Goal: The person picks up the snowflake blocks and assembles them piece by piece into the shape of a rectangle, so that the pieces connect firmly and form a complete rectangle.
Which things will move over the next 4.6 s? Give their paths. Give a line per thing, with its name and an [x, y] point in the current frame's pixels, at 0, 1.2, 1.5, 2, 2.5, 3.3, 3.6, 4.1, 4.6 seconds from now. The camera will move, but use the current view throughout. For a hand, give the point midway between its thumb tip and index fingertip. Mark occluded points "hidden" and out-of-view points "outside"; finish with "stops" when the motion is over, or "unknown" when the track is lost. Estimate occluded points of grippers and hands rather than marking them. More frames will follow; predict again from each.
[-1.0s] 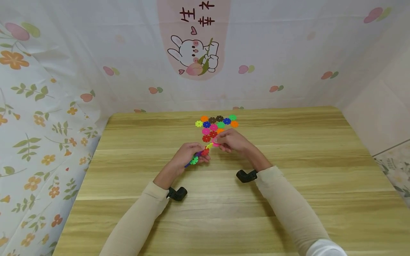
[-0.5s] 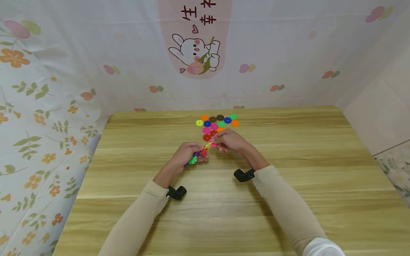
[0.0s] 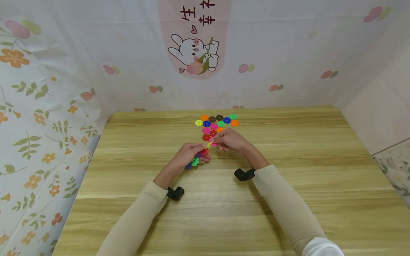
pink snowflake block: [214, 144] [204, 143] stops
red snowflake block: [213, 133] [213, 133] [213, 133] [214, 133] [216, 136] [213, 140] [210, 139] stops
right hand: [217, 143] [216, 130] [214, 131] [213, 134] [218, 140] [216, 139] [213, 140] [211, 142] [210, 143]

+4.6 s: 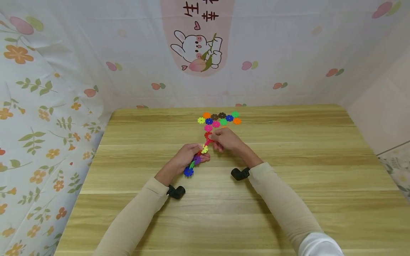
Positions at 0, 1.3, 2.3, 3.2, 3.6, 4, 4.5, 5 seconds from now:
chain of joined snowflake blocks: [199, 158] [200, 153] [198, 151] [201, 153] [202, 152] [204, 151] [205, 149] [205, 148]
pink snowflake block: [208, 143] [204, 141] [197, 137] [199, 140] [201, 139] [202, 138] stops
red snowflake block: [209, 137] [206, 134] [196, 130] [199, 133] [200, 132] [203, 131] stops
orange snowflake block: [237, 121] [237, 121] [236, 121] [233, 127] [227, 127] [218, 129] [213, 129] [213, 130]
left hand: [206, 149] [201, 145] [199, 133] [201, 133] [202, 132] [204, 131] [206, 130] [207, 129]
right hand: [212, 140] [239, 113] [238, 123] [235, 128] [228, 129] [221, 130] [217, 131] [216, 131]

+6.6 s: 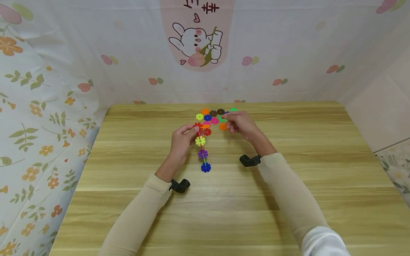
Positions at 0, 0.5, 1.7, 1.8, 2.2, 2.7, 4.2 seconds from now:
left hand: [200, 128] [200, 130] [202, 133] [202, 133] [202, 131] [203, 130] [207, 133]
right hand: [226, 116] [226, 121] [226, 130] [227, 131] [227, 129] [223, 130] [222, 133]

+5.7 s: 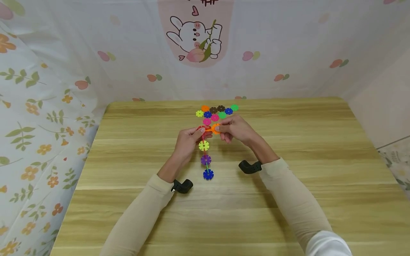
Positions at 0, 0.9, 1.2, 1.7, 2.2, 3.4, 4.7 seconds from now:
chain of joined snowflake blocks: [204, 150] [195, 150] [194, 151] stops
pink snowflake block: [203, 138] [193, 140] [192, 141] stops
red snowflake block: [202, 130] [192, 132] [192, 134] [192, 135] stops
orange snowflake block: [209, 129] [199, 131] [198, 133] [198, 135] [199, 138] stops
orange snowflake block: [216, 129] [206, 130] [205, 132] [204, 135] stops
left hand: [208, 129] [198, 131] [197, 133] stops
right hand: [220, 131] [216, 124] [213, 123] [208, 126] [208, 129] [216, 134] [213, 137]

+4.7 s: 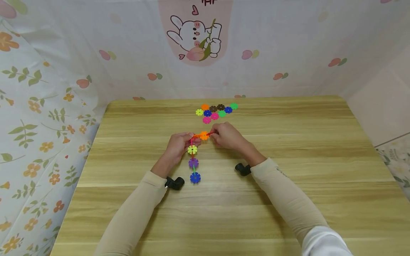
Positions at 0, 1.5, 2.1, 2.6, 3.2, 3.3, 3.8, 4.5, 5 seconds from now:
pink snowflake block: [192, 142] [193, 151] stops
red snowflake block: [192, 137] [191, 147] stops
green snowflake block: [222, 114] [222, 114] [222, 114] [222, 114] [223, 118] [223, 119] [224, 124] [218, 130] [214, 133]
right hand: [213, 136] [219, 124] [223, 112] [223, 113] [225, 120] [226, 122] [227, 126] [222, 132] [218, 134]

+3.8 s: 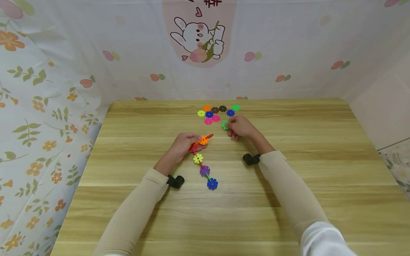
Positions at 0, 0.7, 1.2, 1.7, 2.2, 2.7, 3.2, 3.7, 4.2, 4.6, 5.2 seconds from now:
chain of joined snowflake blocks: [198, 159] [198, 158] [198, 159] [196, 159] [199, 161] [203, 164] [204, 164] [206, 164] [207, 164] [207, 163] [211, 163]
pink snowflake block: [195, 152] [195, 151] [195, 152] [194, 152] [195, 155] [197, 158] [197, 160] [199, 162] [200, 163] [200, 163] [204, 164]
red snowflake block: [192, 148] [193, 148] [192, 148] [192, 149] [193, 151] [194, 153] [192, 156] [193, 160] [193, 162] [194, 163] [197, 163]
orange snowflake block: [198, 144] [198, 144] [198, 144] [197, 145] [198, 146] [199, 148] [196, 150] [195, 154] [194, 155] [194, 156] [197, 156]
orange snowflake block: [204, 141] [204, 140] [204, 140] [203, 142] [204, 142] [204, 144] [199, 145] [197, 147] [195, 147] stops
red snowflake block: [210, 136] [210, 136] [210, 136] [209, 138] [209, 138] [206, 139] [203, 139] [199, 140] [196, 141] stops
green snowflake block: [226, 125] [220, 132] [216, 134] [214, 136] [214, 135] [213, 135] [206, 133] [201, 133] [197, 134] stops
left hand: [204, 138] [204, 138] [204, 138] [204, 139] [204, 140] [212, 135] [206, 134] [202, 136] [199, 136] stops
right hand: [229, 127] [224, 133] [219, 135] [216, 136] [218, 136] [218, 135] [218, 120] [217, 116] [217, 118] [220, 119] [222, 123]

